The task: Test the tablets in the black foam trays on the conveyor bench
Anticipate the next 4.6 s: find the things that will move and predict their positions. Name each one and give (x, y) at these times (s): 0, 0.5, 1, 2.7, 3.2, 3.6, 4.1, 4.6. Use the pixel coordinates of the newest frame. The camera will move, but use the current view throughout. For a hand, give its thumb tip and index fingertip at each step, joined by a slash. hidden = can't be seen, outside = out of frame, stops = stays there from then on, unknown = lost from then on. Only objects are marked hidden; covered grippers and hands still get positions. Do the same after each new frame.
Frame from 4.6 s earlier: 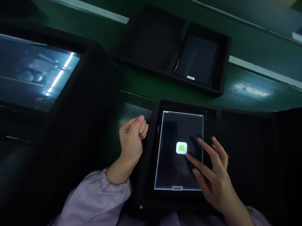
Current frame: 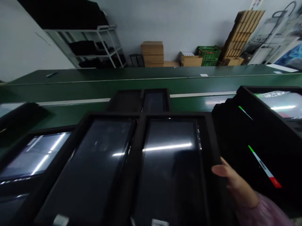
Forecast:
black foam tray: (134, 173) (181, 161) (177, 161) (172, 160) (174, 157) (175, 150) (173, 145) (173, 145)
black tablet with barcode label: (171, 169) (207, 147) (196, 149) (193, 151) (195, 147) (194, 139) stops
right hand: (205, 163)/(199, 157) (223, 132)/(222, 117) unknown

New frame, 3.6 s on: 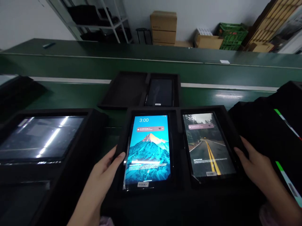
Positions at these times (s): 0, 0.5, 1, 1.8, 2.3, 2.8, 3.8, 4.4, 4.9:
left hand: (126, 148)/(126, 142) (131, 126)/(119, 121) (130, 136)/(128, 129) (144, 165)/(118, 144) unknown

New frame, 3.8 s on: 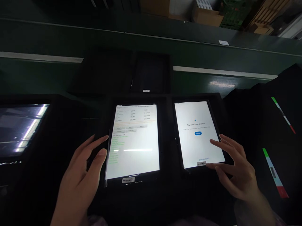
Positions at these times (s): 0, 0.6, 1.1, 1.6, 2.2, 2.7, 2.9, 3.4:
right hand: (216, 162)/(206, 167) (214, 152)/(207, 151) (201, 149)/(194, 146) (206, 145)/(198, 143) (206, 144)/(199, 141) (207, 143)/(200, 140) (214, 139)/(208, 138) (214, 143)/(205, 145)

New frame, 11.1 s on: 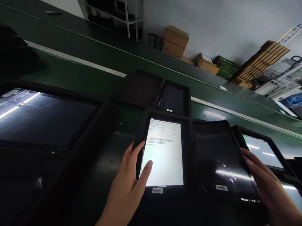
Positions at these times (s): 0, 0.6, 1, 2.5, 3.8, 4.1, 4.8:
black tablet with barcode label: (222, 159) (162, 81) hidden (140, 89) stops
left hand: (148, 155)/(142, 143) (144, 156)/(138, 141) (141, 158)/(137, 142) (112, 152)/(110, 165) (112, 155)/(102, 170) stops
right hand: (238, 156)/(232, 147) (171, 76)/(173, 81) unknown

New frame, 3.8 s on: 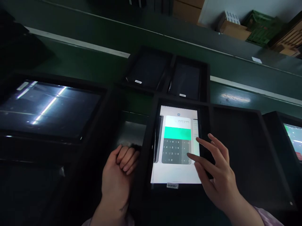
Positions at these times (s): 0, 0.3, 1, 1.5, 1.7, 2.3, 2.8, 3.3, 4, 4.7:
right hand: (197, 161)/(188, 156) (194, 162)/(185, 153) (190, 164)/(183, 151) (191, 165)/(183, 152) (198, 158)/(190, 144) (191, 133)/(187, 121) (194, 131)/(187, 121) (190, 133)/(181, 124) (162, 139)/(156, 130) (192, 122)/(184, 119)

